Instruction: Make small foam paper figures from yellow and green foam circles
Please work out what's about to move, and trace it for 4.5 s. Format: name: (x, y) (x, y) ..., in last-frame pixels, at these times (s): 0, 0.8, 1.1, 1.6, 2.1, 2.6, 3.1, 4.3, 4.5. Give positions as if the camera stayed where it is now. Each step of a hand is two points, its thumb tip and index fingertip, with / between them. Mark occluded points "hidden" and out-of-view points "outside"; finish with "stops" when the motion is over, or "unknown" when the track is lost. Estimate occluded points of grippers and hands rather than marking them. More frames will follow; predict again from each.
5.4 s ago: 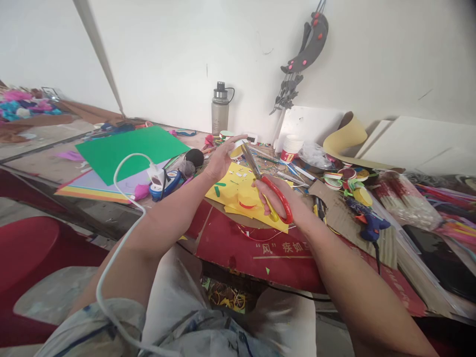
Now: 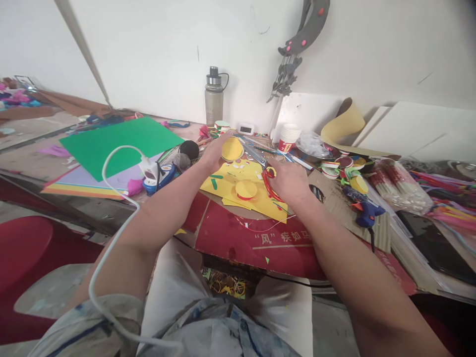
red and yellow handled scissors: (264, 167) (273, 162) (266, 168) (265, 169) (269, 168) (270, 179) (269, 182) (272, 180) (272, 180)
paper cup piece with green foam face: (232, 148) (231, 141) (236, 137) (238, 139) (230, 137) (227, 139) (235, 145) (260, 157) (260, 158)
yellow foam circle: (232, 150) (231, 142) (234, 143) (232, 141) (230, 139) (227, 140) (236, 145) (269, 155) (269, 155)
left hand: (233, 128)/(238, 137) (231, 123)/(238, 134) (239, 133)/(242, 129) (240, 139)/(242, 131) (231, 129)/(236, 127) (224, 121)/(234, 126) (233, 126)/(245, 136) (263, 164)/(270, 148) (263, 166)/(270, 149)
right hand: (273, 174)/(268, 166) (271, 167)/(268, 165) (249, 170)/(265, 181) (251, 170)/(267, 181) (257, 170)/(264, 181) (279, 181)/(276, 175) (271, 182)/(273, 177) (255, 164)/(260, 156) (255, 164)/(262, 158)

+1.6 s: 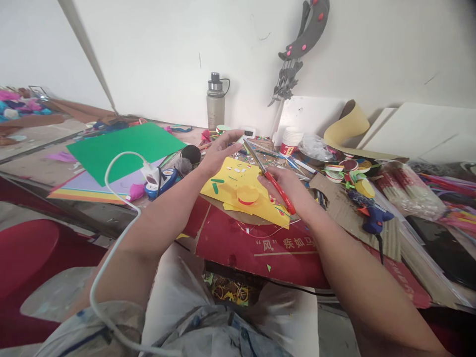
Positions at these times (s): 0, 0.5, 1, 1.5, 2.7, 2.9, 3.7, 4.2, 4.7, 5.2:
red and yellow handled scissors: (266, 174) (270, 173) (272, 183) stops
paper cup piece with green foam face: (239, 143) (231, 141) (229, 143) (237, 149) (261, 162) (261, 162) (253, 154) (239, 152) (250, 158) (257, 158)
yellow foam circle: (233, 146) (231, 144) (228, 144) (237, 150) (269, 161) (269, 161) (264, 162) (255, 176) stops
left hand: (241, 144)/(243, 135) (232, 133)/(237, 131) (225, 125)/(236, 130) (234, 130)/(246, 140) (265, 169)/(272, 152) (264, 170)/(272, 153) (256, 150)/(260, 147) (235, 137)/(248, 138) (249, 145)/(258, 143) (251, 150)/(261, 140)
right hand: (253, 175)/(269, 185) (259, 175)/(265, 185) (282, 185)/(278, 179) (274, 186)/(275, 181) (256, 168)/(261, 160) (256, 168)/(263, 162) (263, 167)/(273, 165) (260, 179)/(259, 176) (247, 174)/(258, 163) (255, 166)/(265, 156)

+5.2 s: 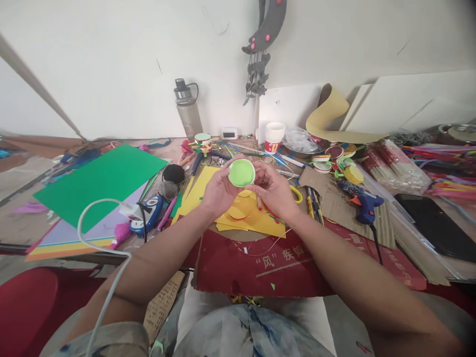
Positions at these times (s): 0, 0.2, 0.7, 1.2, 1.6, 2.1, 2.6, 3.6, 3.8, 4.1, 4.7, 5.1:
red and yellow handled scissors: (261, 201) (261, 201) (261, 201) (261, 201) (261, 201) (261, 201) (264, 192) (257, 172) (249, 185) (246, 189) stops
paper cup piece with green foam face: (242, 174) (242, 169) (250, 170) (251, 183) (247, 176) (248, 176) (232, 165) (218, 162) (219, 162) (221, 163) stops
left hand: (234, 168)/(242, 153) (235, 170)/(237, 152) (249, 182)/(241, 161) (245, 172)/(254, 173) (240, 168)/(247, 158) (240, 165)/(245, 158) (225, 159)/(226, 151) (208, 155)/(212, 148) (209, 155)/(214, 149) (211, 155)/(218, 149) (219, 159)/(227, 153) (220, 159)/(227, 154)
right hand: (241, 184)/(249, 167) (247, 178)/(253, 163) (251, 175)/(251, 159) (255, 179)/(246, 168) (240, 197)/(244, 161) (242, 191)/(245, 163) (267, 184)/(268, 182) (251, 185)/(253, 182) (247, 198)/(255, 199) (245, 201)/(255, 204) (239, 200)/(257, 207) (244, 200)/(258, 207)

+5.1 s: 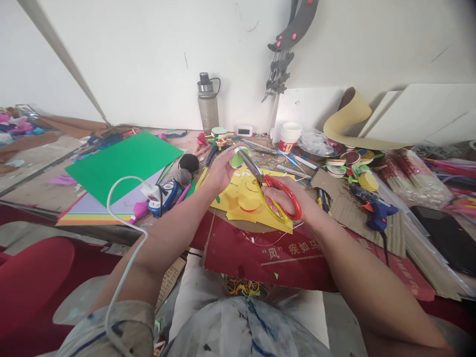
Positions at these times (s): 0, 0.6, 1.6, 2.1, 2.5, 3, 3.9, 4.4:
red and yellow handled scissors: (262, 179) (262, 181) (261, 179) (262, 178) (262, 178) (262, 179) (270, 174) (268, 174)
left hand: (236, 150)/(243, 147) (240, 151)/(246, 147) (232, 148)/(240, 144) (233, 149)/(242, 144) (234, 150)/(244, 145) (235, 150)/(242, 148) (231, 146)/(236, 151) (232, 145)/(235, 151)
right hand: (257, 190)/(269, 199) (259, 192)/(271, 201) (251, 185)/(267, 195) (256, 178)/(270, 198) (256, 178)/(271, 199) (253, 182)/(272, 196) (275, 182)/(269, 170) (276, 185)/(270, 170)

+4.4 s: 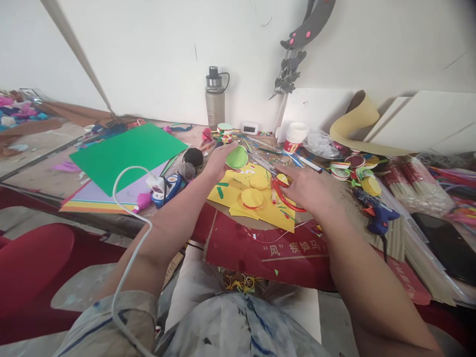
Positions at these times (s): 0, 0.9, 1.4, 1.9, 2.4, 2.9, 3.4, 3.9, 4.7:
right hand: (280, 183)/(275, 168) (277, 182)/(273, 169) (278, 182)/(273, 169) (277, 182)/(273, 168) (277, 181)/(273, 167) (277, 181)/(272, 168) (279, 180)/(273, 168) (279, 181)/(272, 169) (280, 180)/(281, 177)

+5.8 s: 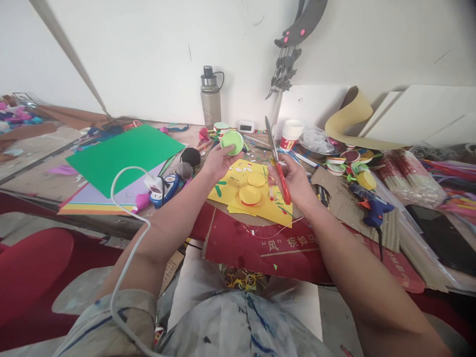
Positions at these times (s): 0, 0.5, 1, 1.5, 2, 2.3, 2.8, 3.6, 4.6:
red and yellow handled scissors: (271, 171) (266, 176) (264, 174) (263, 175) (263, 175) (262, 175) (264, 177) stops

